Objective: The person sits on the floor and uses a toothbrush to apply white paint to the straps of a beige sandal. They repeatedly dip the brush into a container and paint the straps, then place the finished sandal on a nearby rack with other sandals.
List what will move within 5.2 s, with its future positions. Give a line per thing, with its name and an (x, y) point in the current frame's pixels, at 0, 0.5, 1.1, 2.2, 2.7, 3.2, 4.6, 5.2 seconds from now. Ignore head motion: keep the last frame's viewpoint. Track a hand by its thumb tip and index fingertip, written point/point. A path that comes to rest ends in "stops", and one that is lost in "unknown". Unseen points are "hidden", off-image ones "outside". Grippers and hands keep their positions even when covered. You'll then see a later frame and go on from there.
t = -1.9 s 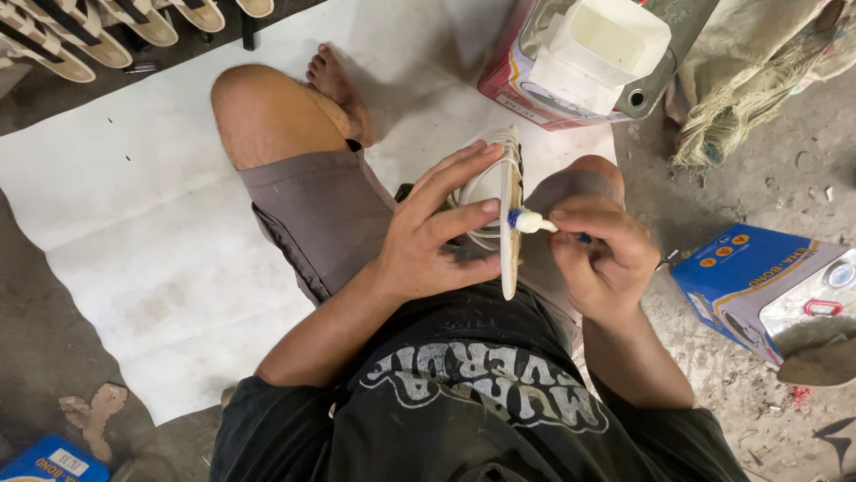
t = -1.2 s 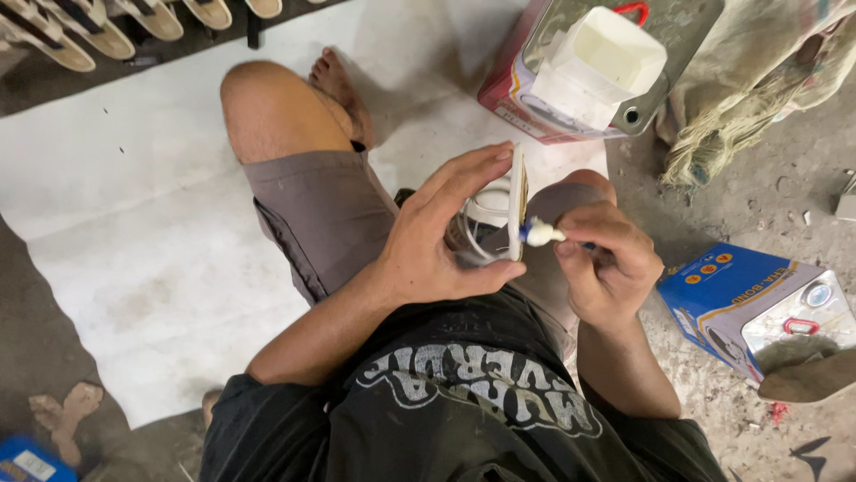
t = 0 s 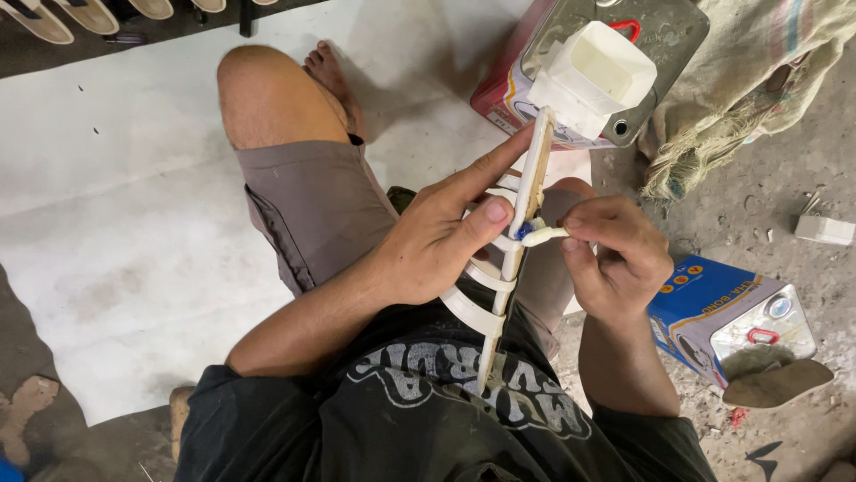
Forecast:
white and blue toothbrush: (562, 233) (559, 244) (571, 185) (620, 149) (546, 214) (547, 245) (563, 263) (549, 205)
beige sandal with white straps: (511, 252) (503, 257) (491, 273) (468, 229) (500, 248) (489, 223) (477, 206) (489, 248)
left hand: (509, 206)/(522, 130) (487, 188)/(508, 133) (465, 212)/(512, 178) (446, 209)/(443, 144) (489, 254)/(479, 154) (483, 232)/(452, 138) (495, 304)/(441, 136) (460, 322)/(460, 167)
right hand: (564, 229)/(576, 225) (570, 235)/(578, 232) (573, 205)/(579, 198) (635, 158)/(634, 145) (551, 220)/(556, 211) (555, 245)/(558, 238) (572, 260)/(579, 253) (564, 216)/(569, 207)

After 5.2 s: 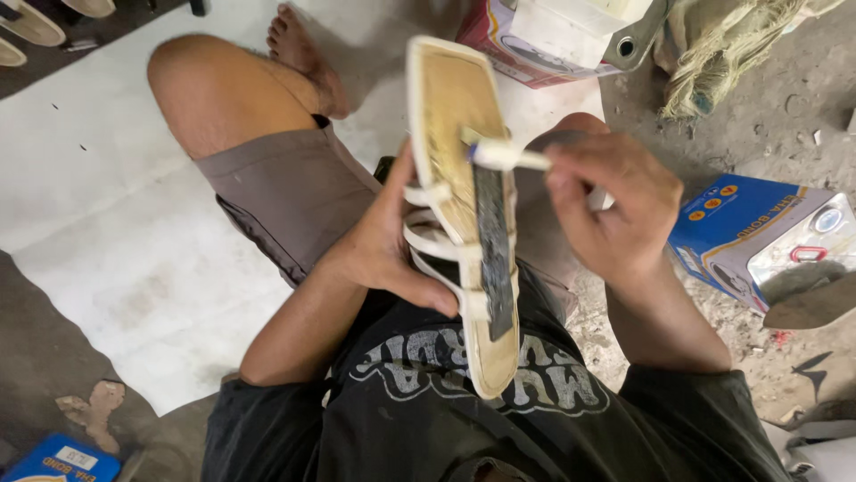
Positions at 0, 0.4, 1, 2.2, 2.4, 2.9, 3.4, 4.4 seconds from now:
white and blue toothbrush: (538, 161) (622, 66) (643, 57) (548, 226) (546, 217) (565, 240) (601, 203) (644, 78)
beige sandal with white straps: (471, 221) (430, 157) (419, 147) (415, 140) (421, 139) (423, 138) (484, 134) (437, 121)
left hand: (447, 306)/(428, 128) (404, 187)/(407, 99) (429, 185)/(350, 76) (447, 209)/(324, 65) (462, 212)/(327, 75) (444, 182)/(329, 55) (484, 205)/(405, 85) (449, 172)/(409, 158)
right hand: (556, 171)/(560, 160) (633, 86)/(642, 80) (662, 61)/(664, 58) (559, 219)/(561, 211) (561, 217)/(563, 208) (572, 234)/(578, 224) (553, 168)/(578, 163) (658, 84)/(655, 74)

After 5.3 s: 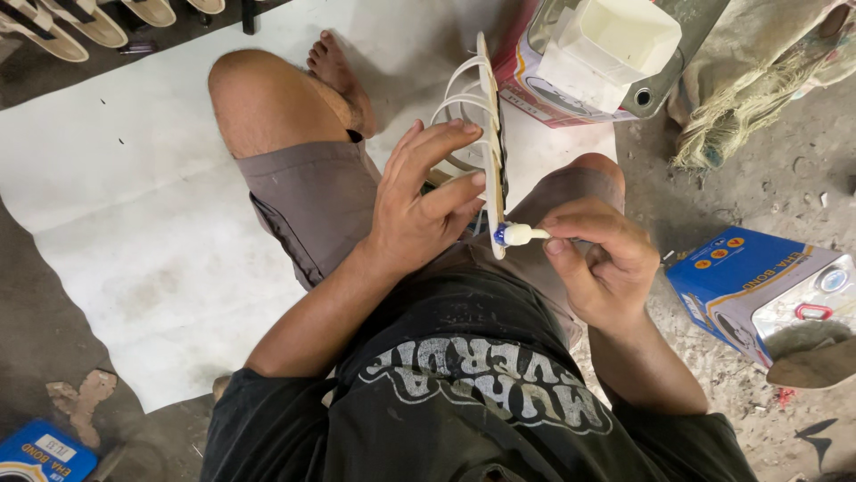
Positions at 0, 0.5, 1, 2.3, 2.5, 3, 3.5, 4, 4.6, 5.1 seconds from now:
white and blue toothbrush: (543, 234) (572, 177) (574, 165) (566, 214) (562, 220) (569, 216) (561, 235) (655, 24) (567, 204) (549, 231)
beige sandal with white straps: (490, 147) (507, 188) (516, 208) (500, 207) (497, 202) (498, 198) (492, 174) (480, 201) (470, 179) (475, 184)
left hand: (484, 198)/(479, 173) (507, 233)/(501, 144) (504, 229)/(511, 127) (490, 202)/(487, 104) (487, 194)/(476, 107) (486, 194)/(475, 108) (480, 187)/(466, 105) (419, 167)/(468, 145) (452, 220)/(437, 113) (470, 231)/(447, 115)
right hand: (551, 238)/(555, 227) (579, 191)/(587, 178) (581, 176)/(588, 161) (573, 208)/(580, 205) (570, 212)/(578, 209) (575, 213)/(582, 208) (573, 228)/(579, 223) (667, 37)/(662, 22) (574, 208)/(572, 193) (559, 231)/(560, 220)

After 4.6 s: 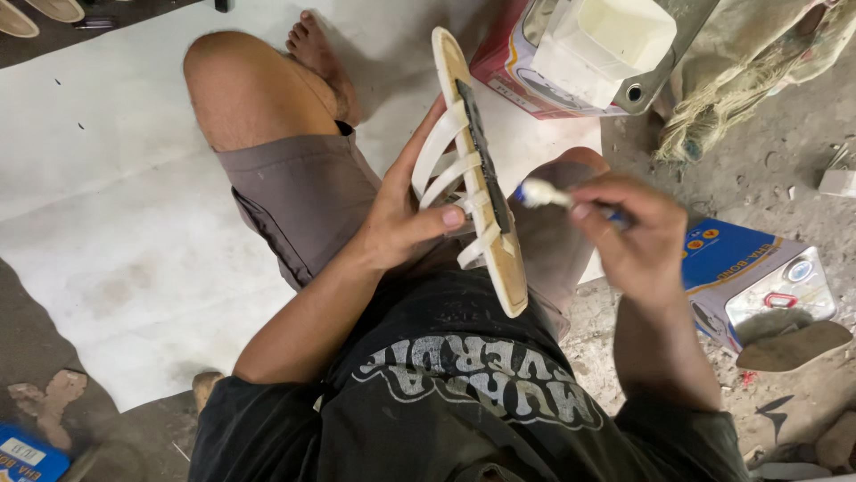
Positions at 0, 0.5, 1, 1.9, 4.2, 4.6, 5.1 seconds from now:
white and blue toothbrush: (572, 202) (557, 230) (556, 233) (638, 60) (515, 68) (499, 94) (579, 145)
beige sandal with white straps: (477, 174) (484, 180) (483, 180) (446, 183) hidden hidden outside
left hand: (461, 217)/(444, 102) (480, 229)/(456, 105) (484, 228)/(457, 105) (490, 245)/(415, 112) unknown
right hand: (579, 206)/(578, 192) (565, 230)/(568, 219) (566, 230)/(568, 223) (605, 157)/(553, 115) (478, 105)/(497, 100) (465, 121)/(483, 114) (513, 211)/(541, 153)

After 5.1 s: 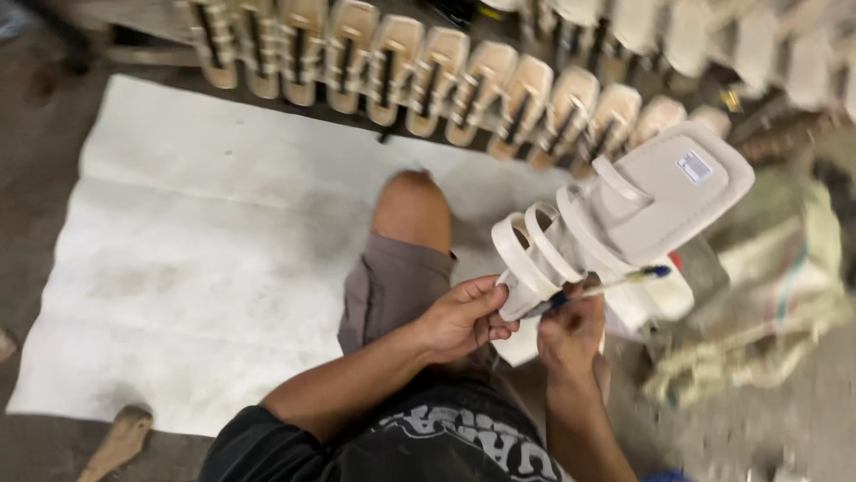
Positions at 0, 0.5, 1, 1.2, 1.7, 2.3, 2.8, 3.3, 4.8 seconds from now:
white and blue toothbrush: (599, 288) (596, 363) (672, 290) (659, 259) (632, 334) (593, 349) (589, 365) (591, 367) (627, 330)
beige sandal with white straps: (622, 217) (536, 297) (526, 326) (532, 322) (562, 306) (573, 304) (576, 304) (578, 327) (586, 362)
left hand: (494, 289)/(515, 290) (519, 298)/(541, 248) (524, 329)/(521, 276) (532, 354)/(525, 285) (548, 371)/(552, 288) (554, 381)/(572, 332) (560, 378)/(571, 331) (565, 385)/(581, 321) (587, 359)/(595, 294)
right hand: (545, 315)/(570, 286) (530, 377)/(575, 367) (674, 304)/(680, 294) (663, 278)/(657, 269) (637, 343)/(641, 331) (592, 360)/(602, 355) (587, 372)/(596, 366) (590, 374)/(600, 368) (629, 337)/(639, 334)

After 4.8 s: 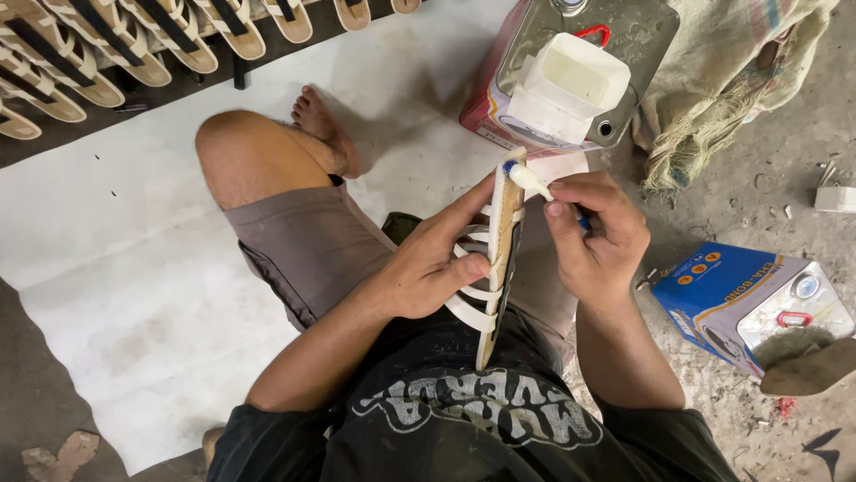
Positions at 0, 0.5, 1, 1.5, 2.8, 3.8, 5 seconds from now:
white and blue toothbrush: (546, 194) (539, 223) (537, 232) (549, 235) (609, 71) (527, 233) (530, 251)
beige sandal with white straps: (496, 261) (484, 261) (479, 265) (481, 268) (446, 254) (478, 268) (466, 244)
left hand: (483, 264)/(490, 172) (468, 241)/(483, 158) (458, 237)/(478, 158) (460, 230)/(478, 161) (419, 229)/(443, 187) (468, 270)/(454, 181) (464, 266)/(422, 174)
right hand: (554, 200)/(561, 192) (543, 221)/(551, 217) (543, 228)/(550, 223) (560, 228)/(565, 225) (618, 87)/(614, 78) (535, 235)/(537, 226) (541, 248)/(543, 241)

